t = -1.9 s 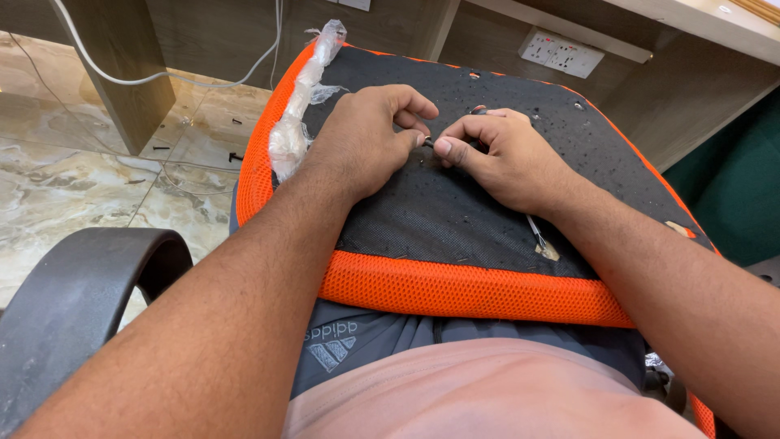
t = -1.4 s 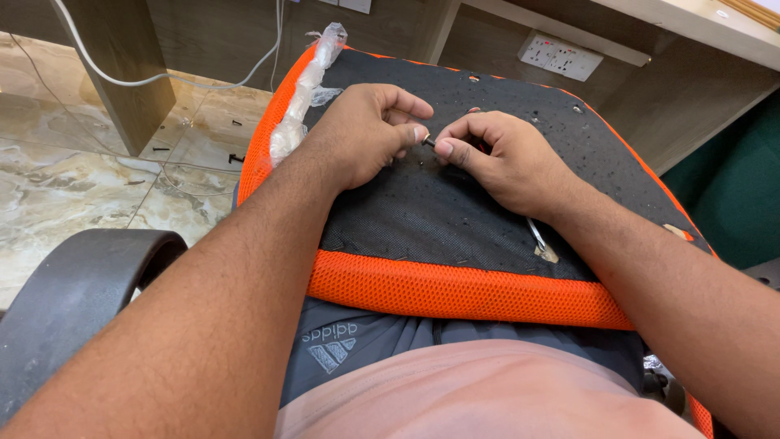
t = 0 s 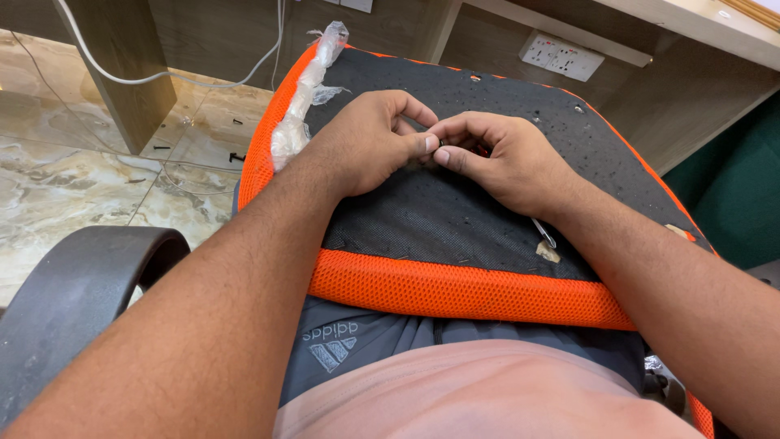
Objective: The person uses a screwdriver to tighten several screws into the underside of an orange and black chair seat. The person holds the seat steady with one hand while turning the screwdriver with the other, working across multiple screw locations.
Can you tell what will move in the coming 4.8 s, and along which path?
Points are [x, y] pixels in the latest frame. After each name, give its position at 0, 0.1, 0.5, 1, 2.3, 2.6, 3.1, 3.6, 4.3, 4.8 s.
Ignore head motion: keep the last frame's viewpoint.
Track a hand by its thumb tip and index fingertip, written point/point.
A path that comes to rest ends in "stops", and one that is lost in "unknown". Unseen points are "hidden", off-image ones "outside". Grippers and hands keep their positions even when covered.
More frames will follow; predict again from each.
red and black screwdriver: [539, 227] [539, 227] [539, 227] [539, 227] [539, 227] [539, 227] [539, 227] [475, 116] [486, 119] [506, 66]
short dark screw with washer: [436, 144] [440, 143] [437, 143] [424, 135] [390, 154] [388, 151] [392, 158] hidden hidden hidden
left hand: [433, 140]/[429, 124] [429, 143]/[428, 119] [428, 138]/[425, 117] [405, 130]/[401, 116] [386, 164]/[374, 156] [396, 166]/[375, 153] [377, 164]/[386, 158] [399, 164]/[385, 160] [394, 158]/[376, 156] [391, 158]/[392, 147]
right hand: [439, 156]/[428, 141] [437, 165]/[427, 143] [432, 157]/[424, 140] [434, 142]/[426, 129] [398, 157]/[395, 149] [402, 150]/[392, 145] [444, 132]/[475, 95] [465, 110]/[461, 98] [473, 96]/[465, 78] [497, 63]/[518, 23]

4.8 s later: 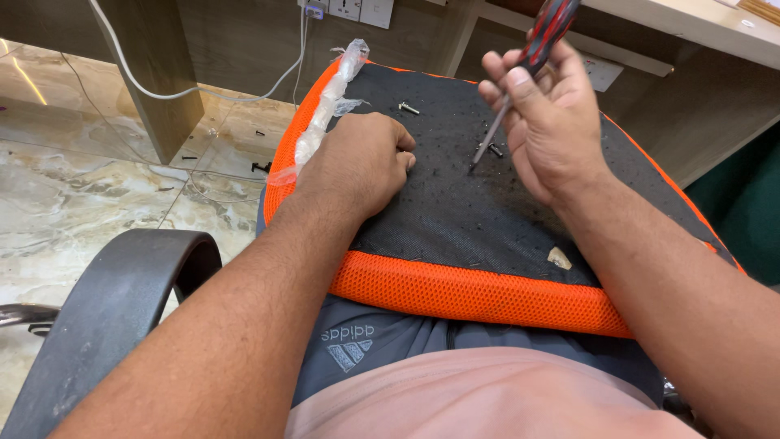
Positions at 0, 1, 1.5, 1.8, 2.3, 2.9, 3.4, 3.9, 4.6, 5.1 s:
red and black screwdriver: [522, 73] [424, 54] [435, 63] [438, 59] [436, 68] [424, 76] [416, 74] [420, 61] [424, 71] [422, 70]
left hand: [409, 162]/[409, 151] [411, 170]/[398, 163] [410, 168]/[395, 143] [408, 165]/[395, 133] [407, 165]/[387, 121] [407, 169]/[388, 160] [402, 167]/[388, 161] [402, 165]/[388, 152] stops
right hand: [513, 71]/[533, 33] [425, 92]/[422, 82] [428, 105]/[423, 97] [427, 103]/[425, 96] [424, 113]/[407, 102] [413, 120]/[414, 120] [413, 121]/[404, 121] stops

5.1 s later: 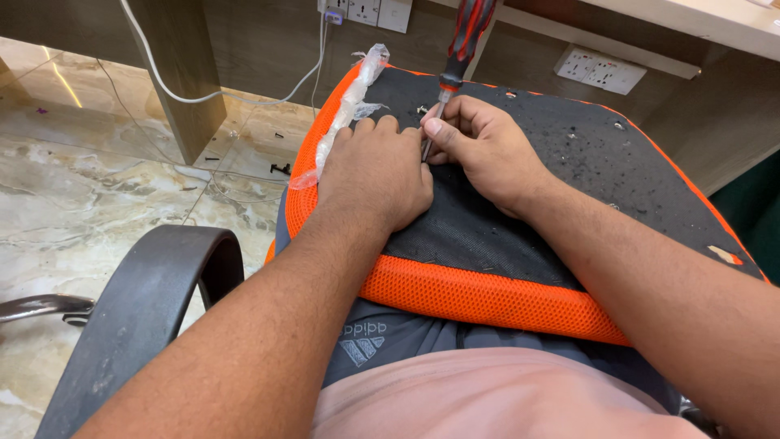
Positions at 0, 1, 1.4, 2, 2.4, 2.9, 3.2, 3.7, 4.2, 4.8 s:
orange and black chair seat: [495, 202] [495, 202] [495, 202] [495, 202] [495, 202] [495, 202] [475, 190] [456, 190] stops
red and black screwdriver: [450, 80] [451, 84] [452, 86] [454, 86] [463, 87] [554, 61] [628, 65] [618, 86] [570, 88] [574, 85]
left hand: [417, 166]/[404, 153] [416, 166]/[404, 154] [417, 166]/[404, 154] [417, 168]/[403, 150] [419, 170]/[405, 150] [418, 170]/[407, 155] [428, 154]/[428, 140] [486, 145]/[467, 116] [486, 147]/[481, 133] [479, 144]/[479, 145]
right hand: [428, 122]/[422, 126] [437, 123]/[421, 124] [428, 129]/[417, 128] [434, 125]/[427, 133] [440, 123]/[426, 128] [514, 81]/[505, 85] [588, 70]/[573, 77] [583, 91]/[571, 99] [536, 100]/[528, 108] [539, 98]/[527, 107]

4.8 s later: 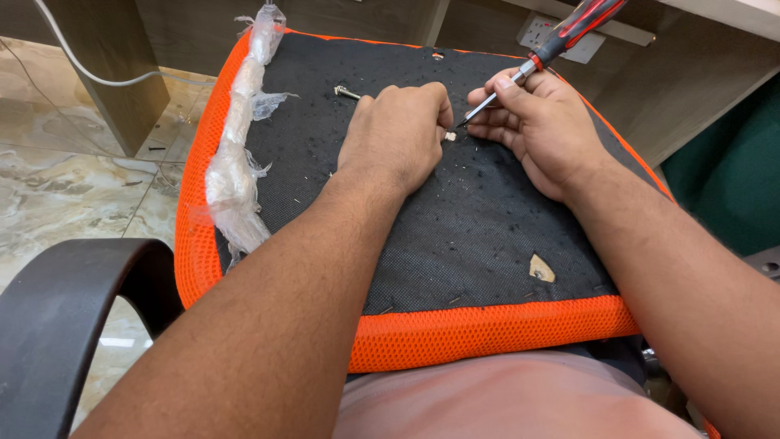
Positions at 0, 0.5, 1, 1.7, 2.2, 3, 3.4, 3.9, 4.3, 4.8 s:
orange and black chair seat: [420, 185] [420, 185] [420, 185] [420, 185] [436, 186] [444, 186] [437, 184] [429, 172] stops
red and black screwdriver: [540, 59] [538, 58] [485, 90] [436, 76] stops
short dark screw with washer: hidden hidden [435, 107] [452, 120] [453, 119] [444, 95] [412, 74] [419, 51] [418, 39] [393, 46]
left hand: [441, 132]/[442, 133] [425, 134]/[402, 125] [427, 112]/[415, 114] [446, 123]/[454, 111] [321, 93]/[278, 37] [304, 105]/[283, 52] [341, 94]/[305, 56] [391, 85]/[373, 74] [387, 82]/[374, 71] [390, 89]/[375, 78]
right hand: [502, 76]/[491, 86] [519, 93]/[507, 81] [496, 113]/[502, 90] [448, 139]/[445, 121] [458, 130]/[449, 131] [449, 108]/[452, 115] [415, 89]/[419, 94] [420, 78]/[420, 92] [419, 68]/[416, 78] [408, 76]/[405, 80]

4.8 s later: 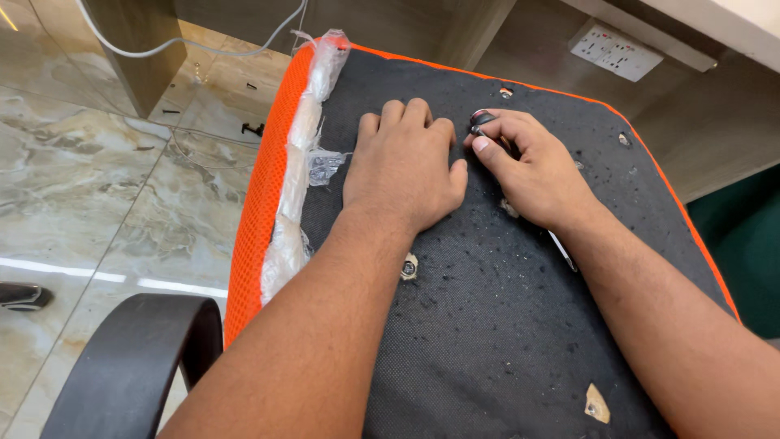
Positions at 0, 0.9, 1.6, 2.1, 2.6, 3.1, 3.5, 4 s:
short dark screw with washer: [475, 130] [485, 152] [500, 174] [525, 149] [449, 142] [443, 159] hidden hidden
left hand: [459, 165]/[442, 144] [439, 161]/[428, 141] [443, 158]/[427, 145] [440, 151]/[434, 147] [439, 153]/[430, 145] [427, 142]/[419, 143] [426, 149]/[419, 140] [430, 161]/[406, 150]
right hand: [480, 144]/[474, 142] [491, 161]/[482, 161] [501, 183]/[491, 180] [529, 152]/[527, 144] [452, 158]/[449, 145] [453, 169]/[440, 154] [434, 182]/[434, 164] [440, 178]/[434, 160]

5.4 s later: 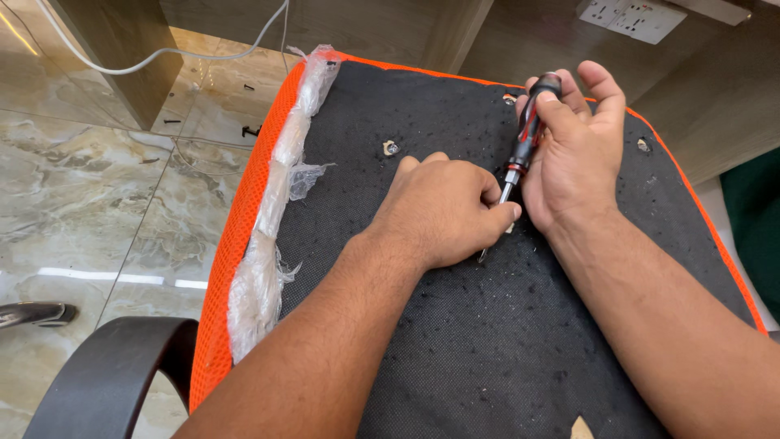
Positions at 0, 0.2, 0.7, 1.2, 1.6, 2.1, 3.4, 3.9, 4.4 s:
red and black screwdriver: [517, 166] [502, 127] [539, 97] [556, 93] [535, 71] [443, 49] [429, 60] [426, 59] [421, 62]
left hand: [519, 215]/[492, 218] [501, 172]/[484, 187] [491, 178]/[482, 175] [488, 190]/[477, 185] [456, 159]/[446, 156] [401, 150]/[386, 140] [400, 147]/[387, 138] [406, 148]/[390, 142] [411, 118]/[405, 120]
right hand: [545, 92]/[585, 62] [501, 106]/[485, 91] [539, 81]/[525, 67] [560, 77]/[548, 57] [492, 113]/[482, 91] [416, 100]/[413, 85] [418, 99]/[410, 86] [419, 100]/[406, 97] [414, 100]/[402, 99]

